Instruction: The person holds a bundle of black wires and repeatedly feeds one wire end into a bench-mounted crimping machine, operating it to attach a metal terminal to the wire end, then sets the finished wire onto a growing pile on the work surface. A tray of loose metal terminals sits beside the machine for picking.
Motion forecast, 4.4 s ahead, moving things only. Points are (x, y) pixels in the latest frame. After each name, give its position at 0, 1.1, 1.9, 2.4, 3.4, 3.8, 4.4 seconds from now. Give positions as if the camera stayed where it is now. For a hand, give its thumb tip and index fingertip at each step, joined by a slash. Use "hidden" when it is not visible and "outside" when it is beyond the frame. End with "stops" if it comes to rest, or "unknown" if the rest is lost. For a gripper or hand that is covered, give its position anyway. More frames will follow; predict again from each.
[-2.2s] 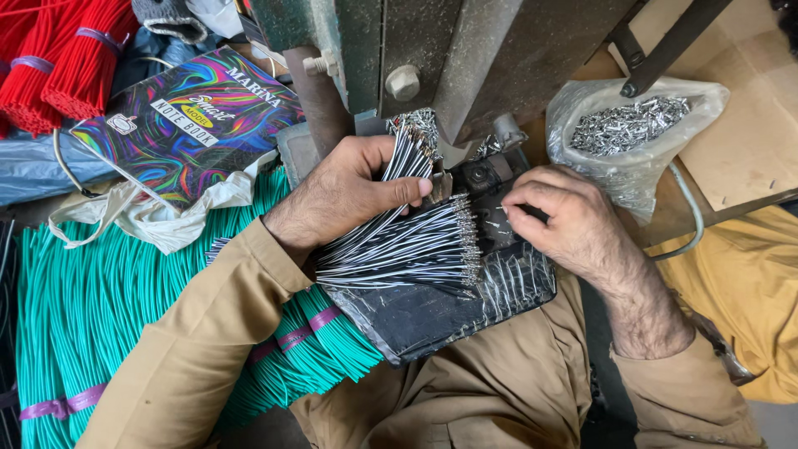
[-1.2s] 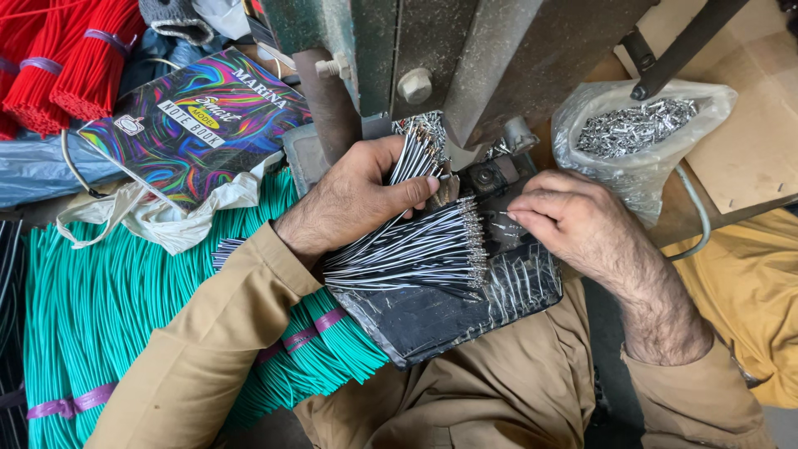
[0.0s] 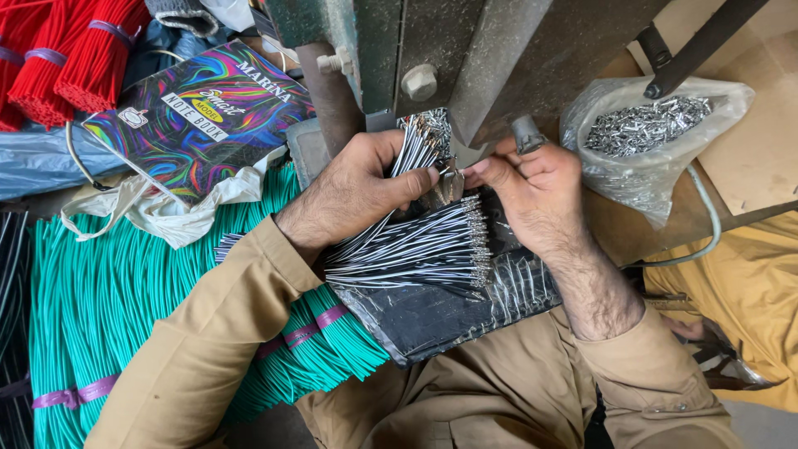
right hand: (476, 164)/(472, 164) (469, 173)/(466, 169) (476, 187)/(472, 176) (509, 207)/(505, 196) (472, 176)/(470, 174) (524, 212)/(516, 197) (496, 177)/(491, 166)

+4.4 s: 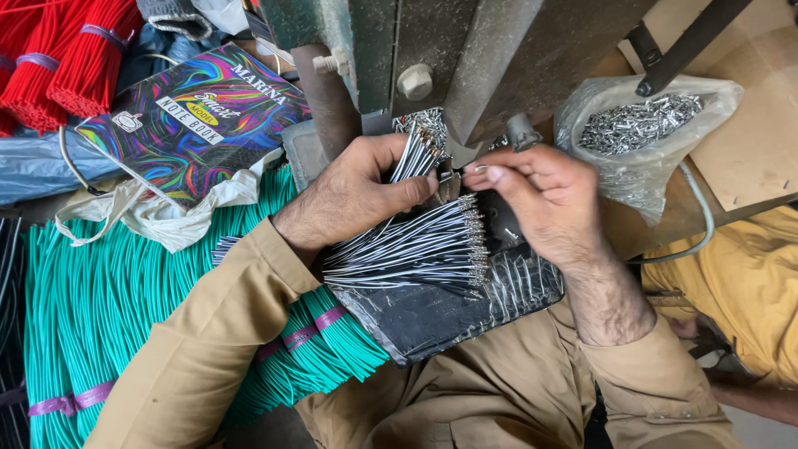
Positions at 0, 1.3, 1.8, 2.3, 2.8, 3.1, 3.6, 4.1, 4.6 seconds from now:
right hand: (491, 176)/(486, 166) (479, 190)/(474, 178) (517, 230)/(519, 224) (471, 172)/(466, 165) (466, 174)/(467, 170) (494, 193)/(489, 184) (627, 143)/(624, 124) (578, 177)/(570, 166) (534, 214)/(522, 203)

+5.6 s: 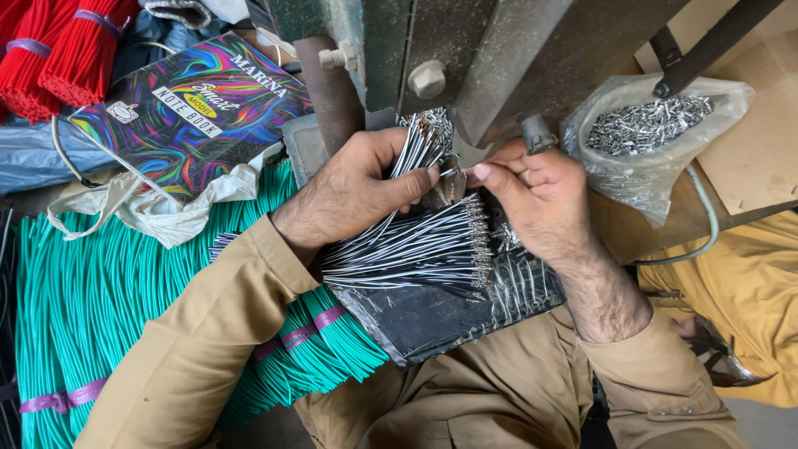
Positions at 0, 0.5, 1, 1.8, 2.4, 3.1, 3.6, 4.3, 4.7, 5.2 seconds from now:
right hand: (481, 172)/(476, 167) (472, 176)/(472, 170) (521, 217)/(518, 205) (482, 171)/(476, 160) (473, 174)/(473, 168) (525, 220)/(521, 211) (481, 171)/(477, 157) (471, 175)/(468, 167) (509, 216)/(508, 203) (501, 168)/(492, 166)

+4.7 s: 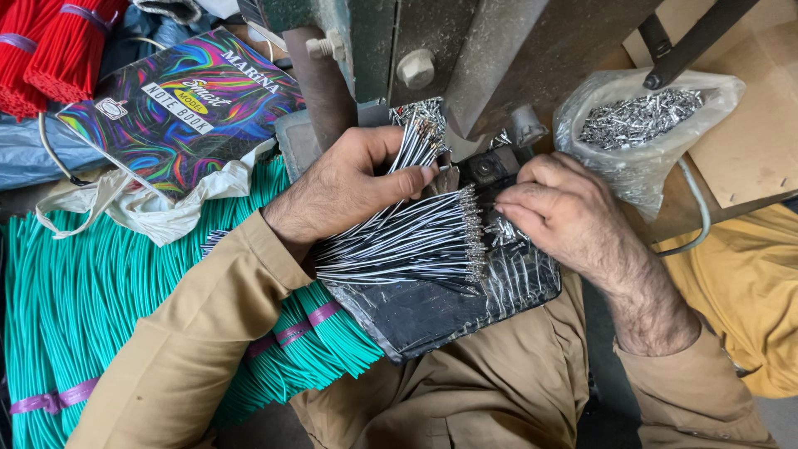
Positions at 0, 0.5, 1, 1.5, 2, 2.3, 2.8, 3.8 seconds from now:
left hand: (432, 178)/(435, 175) (428, 179)/(432, 173) (426, 175)/(425, 177) (436, 198)/(436, 179) (432, 185)/(431, 180) stops
right hand: (504, 211)/(502, 199) (495, 163)/(486, 161) (465, 169)/(464, 165) (513, 191)/(507, 178) (516, 183)/(516, 173) (475, 170)/(464, 159) (464, 167)/(464, 162) (501, 226)/(499, 211)

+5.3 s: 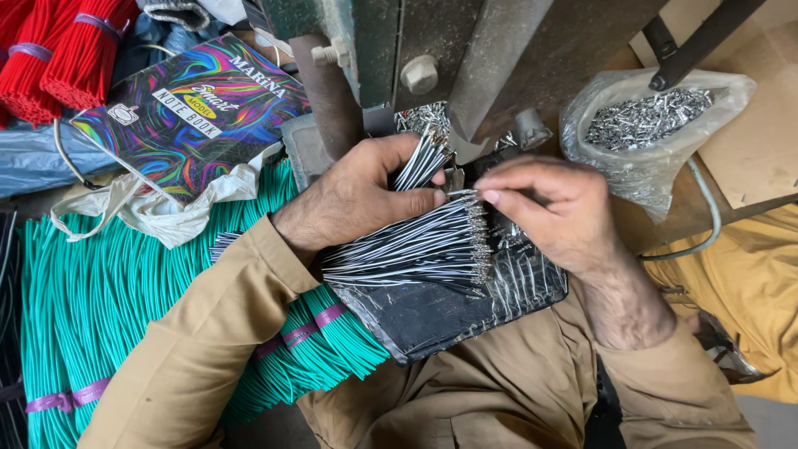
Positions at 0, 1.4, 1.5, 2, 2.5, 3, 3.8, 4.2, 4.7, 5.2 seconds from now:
left hand: (445, 200)/(437, 186) (434, 174)/(429, 183) (435, 176)/(427, 184) (445, 202)/(441, 186) (436, 179)/(434, 179) (435, 179)/(431, 182) (437, 179)/(437, 177) (437, 175)/(437, 174) (438, 174)/(433, 181) (444, 193)/(437, 183)
right hand: (489, 197)/(484, 185) (472, 169)/(471, 164) (472, 171)/(472, 164) (506, 206)/(499, 195) (505, 170)/(499, 162) (472, 170)/(470, 165) (512, 230)/(515, 216) (507, 172)/(502, 163) (472, 171)/(470, 163) (497, 198)/(491, 187)

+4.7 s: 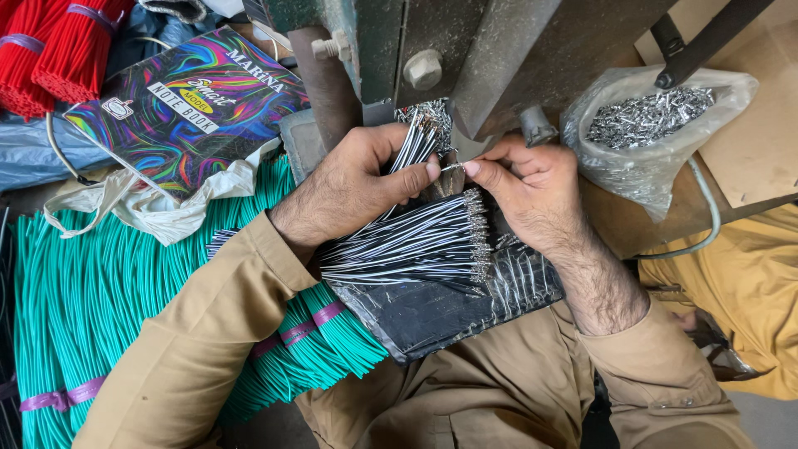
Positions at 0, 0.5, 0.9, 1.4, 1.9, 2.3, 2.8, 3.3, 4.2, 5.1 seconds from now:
left hand: (438, 171)/(433, 178) (444, 190)/(437, 180) (434, 179)/(433, 175) (436, 177)/(441, 169) (433, 172)/(428, 179) (436, 199)/(436, 179) (436, 182)/(439, 173) (436, 182)/(439, 174) (435, 178)/(443, 168) (428, 178)/(433, 170)
right hand: (472, 168)/(470, 161) (497, 196)/(491, 185) (517, 224)/(526, 217) (482, 163)/(479, 158) (476, 167)/(474, 166) (497, 200)/(491, 187) (510, 232)/(511, 219) (511, 225)/(508, 215) (487, 163)/(483, 156) (473, 165)/(478, 174)

